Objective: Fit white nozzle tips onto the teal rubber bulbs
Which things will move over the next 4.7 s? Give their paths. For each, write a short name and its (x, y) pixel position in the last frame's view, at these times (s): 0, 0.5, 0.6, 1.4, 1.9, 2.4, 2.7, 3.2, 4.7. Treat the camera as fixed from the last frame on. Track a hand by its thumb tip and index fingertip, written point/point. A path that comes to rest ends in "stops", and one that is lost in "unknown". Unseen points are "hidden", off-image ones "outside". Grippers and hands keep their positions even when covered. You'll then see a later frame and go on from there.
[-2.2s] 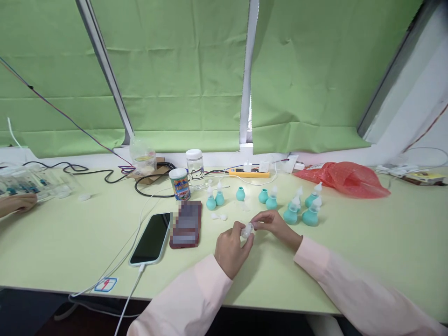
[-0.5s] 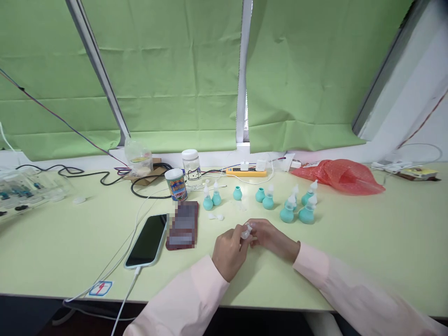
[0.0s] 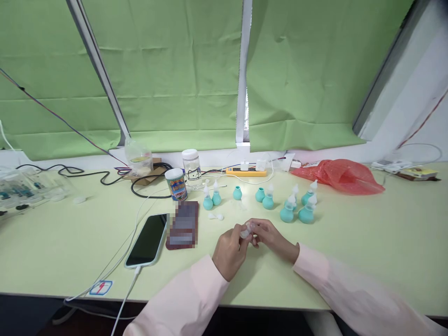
teal rubber bulb: (237, 193) (237, 193) (237, 193) (250, 202) (261, 232) (264, 228) (260, 233) (255, 247) (262, 242)
clear plastic collar: (246, 232) (243, 230) (243, 231) (237, 226) (239, 226) (240, 227) (243, 236) (243, 245) (248, 230)
left hand: (249, 237)/(249, 233) (247, 236)/(246, 229) (247, 235)/(245, 228) (242, 233)/(241, 220) (241, 231)/(242, 220) (246, 231)/(247, 229) (249, 234)/(243, 248) (236, 232)/(238, 242) (252, 237)/(251, 239)
right hand: (250, 226)/(246, 234) (246, 216)/(241, 208) (238, 207)/(235, 192) (248, 207)/(248, 195) (254, 236)/(253, 226) (256, 233)/(256, 225) (255, 238)/(252, 230) (251, 245)/(248, 243) (254, 251)/(250, 243)

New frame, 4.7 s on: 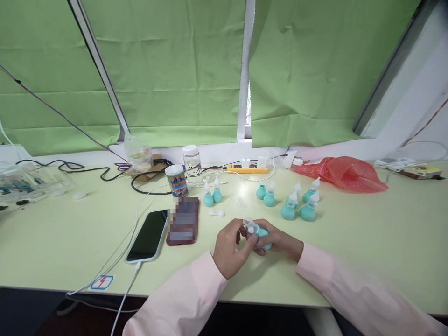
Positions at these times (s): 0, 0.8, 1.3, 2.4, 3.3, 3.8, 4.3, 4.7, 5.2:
teal rubber bulb: (263, 239) (235, 236) (237, 238) (244, 243) (236, 189) (240, 190) stops
clear plastic collar: (249, 227) (245, 224) (246, 227) (252, 230) (246, 179) (241, 182) stops
white nozzle tip: (221, 214) (221, 214) (240, 217) (257, 223) (251, 174) (242, 177) stops
clear plastic collar: (242, 203) (242, 203) (242, 203) (242, 203) (242, 203) (242, 203) (238, 201) (244, 223) (247, 230)
left hand: (253, 234)/(252, 236) (246, 233)/(240, 228) (245, 237)/(243, 234) (251, 238)/(253, 228) (250, 237)/(249, 215) (254, 251)/(251, 252) (250, 240)/(247, 237) (244, 229)/(243, 216) (247, 235)/(248, 224)
right hand: (255, 248)/(251, 240) (225, 214)/(220, 206) (241, 224)/(237, 218) (259, 224)/(263, 226) (251, 175)/(256, 173) (242, 178)/(243, 171) (238, 205)/(236, 200) (244, 213)/(238, 222) (231, 200)/(230, 198)

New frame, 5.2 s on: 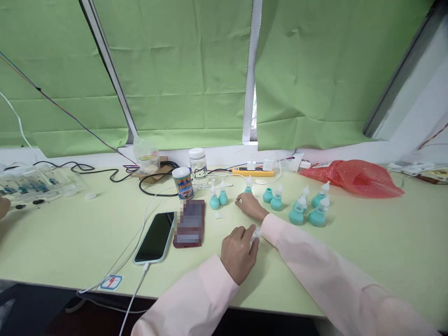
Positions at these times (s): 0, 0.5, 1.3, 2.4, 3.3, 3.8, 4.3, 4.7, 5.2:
teal rubber bulb: (267, 196) (267, 196) (267, 196) (267, 196) (267, 196) (267, 196) (267, 196) (270, 192) (255, 209)
clear plastic collar: (256, 234) (255, 234) (254, 235) (259, 234) (264, 252) (258, 237) (257, 233) (258, 237) (251, 235)
white nozzle tip: (218, 216) (218, 216) (218, 216) (218, 216) (218, 216) (264, 215) (271, 201) (268, 210) (264, 224)
left hand: (255, 239)/(256, 228) (257, 239)/(259, 230) (255, 239)/(257, 229) (260, 240)/(263, 229) (263, 254)/(268, 242) (260, 241)/(263, 228) (256, 238)/(264, 224) (261, 242)/(262, 227) (258, 237)/(256, 230)
right hand: (237, 202)/(236, 201) (259, 226)/(255, 223) (263, 237)/(256, 233) (264, 229)/(259, 234) (218, 222)/(216, 210) (265, 214)/(261, 213) (265, 199)/(261, 201) (268, 202)/(269, 187) (256, 207)/(258, 203)

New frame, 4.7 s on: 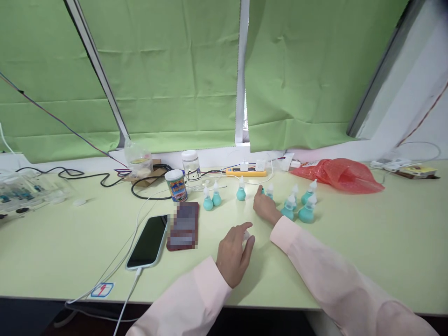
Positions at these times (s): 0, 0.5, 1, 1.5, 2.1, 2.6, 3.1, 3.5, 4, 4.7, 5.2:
teal rubber bulb: (261, 192) (247, 209) (237, 236) (244, 238) (244, 239) (246, 235) (247, 230) (247, 231) (246, 236) (253, 249) (264, 260)
clear plastic collar: (247, 236) (241, 234) (230, 223) (233, 226) (235, 227) (233, 224) (231, 224) (230, 224) (233, 226) (240, 236) (246, 242)
white nozzle tip: (259, 210) (255, 223) (251, 238) (257, 242) (255, 243) (260, 241) (262, 237) (263, 239) (257, 245) hidden hidden
left hand: (251, 241)/(252, 226) (248, 236)/(246, 229) (238, 224)/(236, 215) (234, 225)/(240, 218) (238, 227)/(237, 225) (232, 221)/(231, 224) (230, 220)/(235, 228) (230, 219)/(233, 229) (234, 222)/(236, 234) (243, 230)/(243, 241) (247, 243)/(249, 252)
right hand: (260, 202)/(260, 187) (248, 207)/(250, 203) (239, 243)/(236, 229) (245, 248)/(243, 235) (244, 247)/(243, 234) (247, 245)/(248, 235) (248, 240)/(245, 224) (248, 240)/(244, 226) (242, 242)/(238, 231) (247, 256)/(250, 259) (262, 260)/(259, 270)

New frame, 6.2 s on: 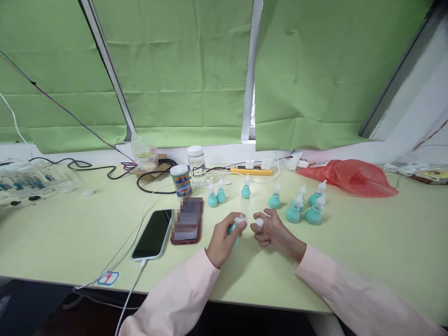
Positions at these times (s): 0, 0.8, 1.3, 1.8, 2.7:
clear plastic collar: (240, 221) (251, 232) (250, 232) (248, 233) (248, 230)
left hand: (245, 223)/(247, 221) (255, 238)/(252, 235) (255, 238)/(256, 233) (255, 238)/(259, 238) (253, 233)/(255, 229)
right hand: (262, 211)/(258, 221) (262, 238)/(259, 234) (261, 228)/(258, 234) (259, 234)/(254, 232) (254, 225)/(251, 230)

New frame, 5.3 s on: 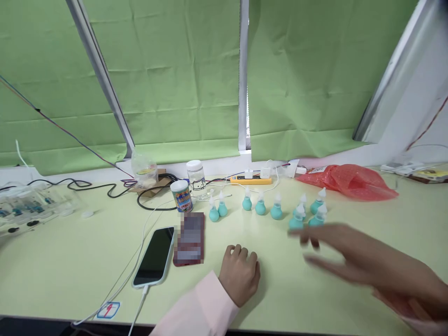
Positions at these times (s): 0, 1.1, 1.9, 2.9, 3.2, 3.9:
teal bulb with white nozzle: (296, 222) (259, 251) (249, 233) (263, 236) (264, 242) (268, 246)
left hand: (255, 265)/(254, 265) (263, 254)/(264, 248) (257, 236)/(252, 226) (258, 231)/(258, 225) (253, 229)/(250, 246) (254, 234)/(250, 257)
right hand: (328, 273)/(320, 263) (258, 236)/(268, 243) (257, 229)/(263, 235) (260, 244)/(262, 233) (264, 250)/(265, 237) (263, 251)/(261, 246)

